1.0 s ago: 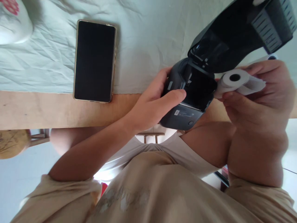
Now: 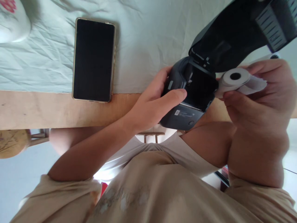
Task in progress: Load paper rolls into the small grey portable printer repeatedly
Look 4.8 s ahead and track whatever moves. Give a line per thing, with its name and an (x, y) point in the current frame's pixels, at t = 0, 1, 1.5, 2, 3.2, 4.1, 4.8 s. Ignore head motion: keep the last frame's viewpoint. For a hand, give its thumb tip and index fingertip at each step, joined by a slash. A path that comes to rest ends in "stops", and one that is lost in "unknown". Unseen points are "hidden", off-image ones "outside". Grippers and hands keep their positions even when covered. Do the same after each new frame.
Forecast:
white paper roll with narrow core: (233, 82) (242, 81) (218, 85) (197, 88) (193, 100) (192, 114) (192, 117)
left hand: (184, 91)/(186, 74) (184, 91)/(187, 74) (184, 91)/(187, 73) (185, 91)/(186, 74) (186, 114)/(178, 67) (192, 96)/(181, 70) (192, 98)/(185, 71)
right hand: (218, 95)/(241, 74) (242, 83)/(253, 66) unknown

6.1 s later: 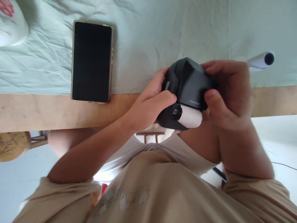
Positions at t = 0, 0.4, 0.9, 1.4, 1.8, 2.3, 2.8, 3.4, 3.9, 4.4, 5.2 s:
white paper roll with wide core: (260, 61) (260, 61) (260, 61) (260, 61) (260, 61) (256, 64) (254, 65) (256, 62) (234, 70) (230, 68) (229, 73)
left hand: (175, 93)/(183, 71) (177, 96)/(185, 71) (182, 94)/(182, 68) (188, 87)/(177, 64) (187, 87)/(177, 65) (189, 84)/(178, 66) (189, 84)/(177, 65) (188, 84)/(178, 66) (188, 83)/(178, 65) (189, 83)/(178, 65) (186, 86)/(178, 64)
right hand: (206, 96)/(204, 74) (207, 96)/(205, 74) (211, 94)/(207, 71) (248, 78)/(220, 66) (202, 84)/(201, 72) (203, 79)/(222, 52) (234, 67)/(256, 48) (243, 66)/(254, 48) (219, 83)/(226, 54) (203, 90)/(226, 57) (207, 89)/(213, 70)

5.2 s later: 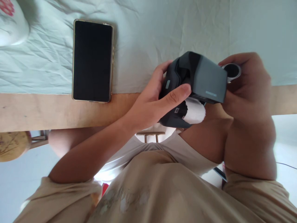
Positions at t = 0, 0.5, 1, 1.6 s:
white paper roll with wide core: (231, 72) (232, 72) (228, 66) (230, 67)
right hand: (208, 88)/(214, 69) (202, 89)/(219, 69) (216, 83)/(223, 50) (218, 78)/(230, 52)

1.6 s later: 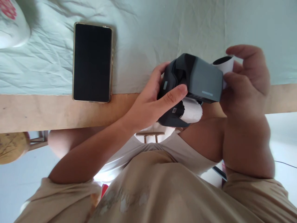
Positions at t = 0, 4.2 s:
white paper roll with narrow core: (191, 110) (193, 83)
white paper roll with wide core: (224, 67) (266, 79)
right hand: (215, 78)/(225, 53) (230, 83)/(237, 71)

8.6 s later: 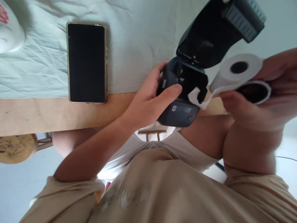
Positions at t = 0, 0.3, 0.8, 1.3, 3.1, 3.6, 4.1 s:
dark grey portable printer: (183, 92) (181, 89) (182, 89) (182, 90) (182, 90) (179, 90) (177, 92)
white paper roll with narrow core: (233, 74) (240, 64) (222, 65) (225, 59) (227, 62) stops
white paper roll with wide core: (253, 92) (259, 81) (235, 79) (234, 71) hidden hidden hidden
right hand: (217, 94)/(234, 85) (228, 81)/(250, 73) (211, 80)/(230, 39) (214, 75)/(235, 50) unknown

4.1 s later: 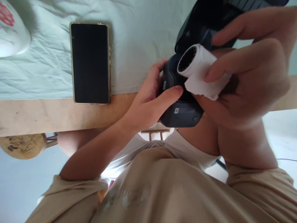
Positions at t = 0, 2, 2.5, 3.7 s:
dark grey portable printer: (183, 93) (187, 90) (192, 89) (195, 90)
left hand: (182, 86)/(176, 64) (189, 90)/(174, 58) (193, 91)/(180, 64) (197, 93)/(189, 71)

